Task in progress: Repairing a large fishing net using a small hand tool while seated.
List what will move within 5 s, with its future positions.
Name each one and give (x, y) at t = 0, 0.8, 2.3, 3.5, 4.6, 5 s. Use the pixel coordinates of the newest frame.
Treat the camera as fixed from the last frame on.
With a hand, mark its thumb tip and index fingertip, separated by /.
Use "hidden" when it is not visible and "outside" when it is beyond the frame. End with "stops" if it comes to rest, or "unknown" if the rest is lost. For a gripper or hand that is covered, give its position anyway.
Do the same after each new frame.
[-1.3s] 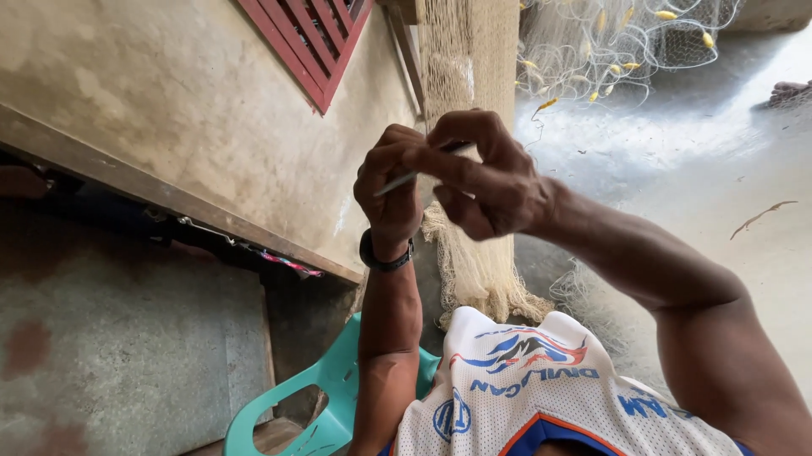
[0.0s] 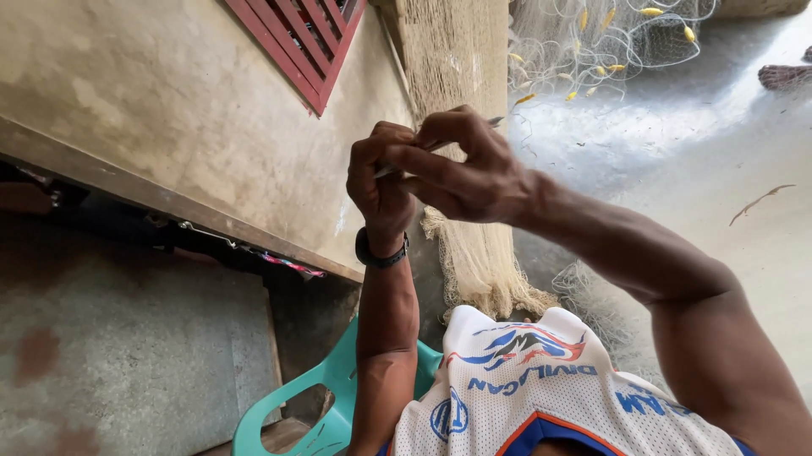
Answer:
beige fishing net: (469, 228) (477, 219) (440, 162) (448, 161) (451, 202) (453, 164)
gray netting needle: (438, 146) hidden (486, 282) hidden (390, 124) (432, 200)
left hand: (391, 160)/(403, 144) (382, 140)/(378, 117) (290, 177)/(310, 192) (325, 133)/(331, 127) (392, 166)/(400, 166) (383, 150)/(390, 146)
right hand: (400, 169)/(398, 147) (300, 32)/(279, 50) (493, 296)/(472, 282) (560, 227)/(556, 214) (400, 133)/(397, 95) (642, 80)/(637, 70)

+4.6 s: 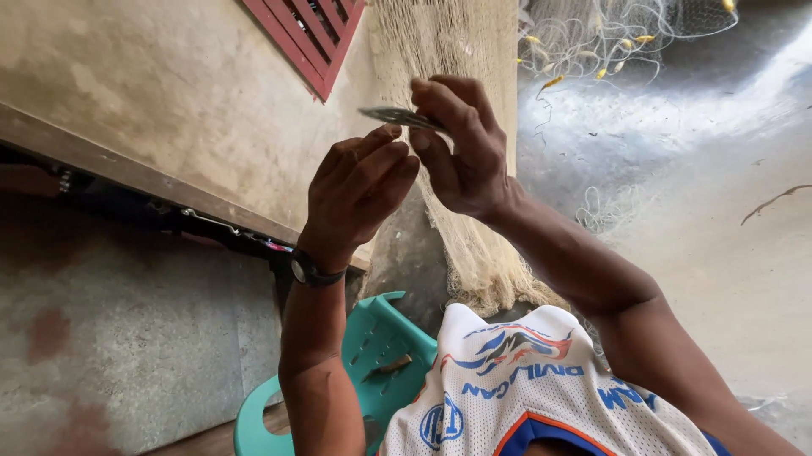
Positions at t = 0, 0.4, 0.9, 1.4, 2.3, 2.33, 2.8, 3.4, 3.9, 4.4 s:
beige fishing net: (467, 203) (471, 162) (454, 158) (452, 150) (449, 169) (450, 169) (466, 193) (467, 148) (462, 148) (470, 162)
gray netting needle: (406, 119) (448, 200) (491, 284) (364, 324) (393, 109) (395, 109) (363, 145) (409, 242) (444, 313) (405, 355)
left hand: (406, 163)/(415, 163) (398, 145)/(405, 141) (345, 135)/(348, 124) (330, 133)/(330, 123) (345, 132)/(354, 116) (345, 131)/(355, 116) (383, 119)/(392, 111) (364, 105)/(372, 96) (348, 130)/(338, 110) (361, 156)/(348, 147)
right hand: (416, 128)/(415, 88) (685, 78)/(680, 67) (495, 283)/(466, 268) (400, 305)/(377, 303) (421, 90)/(408, 88) (420, 91)/(408, 89) (389, 129)/(383, 126) (517, 186)/(502, 170) (444, 311)/(419, 300) (417, 349)/(408, 333)

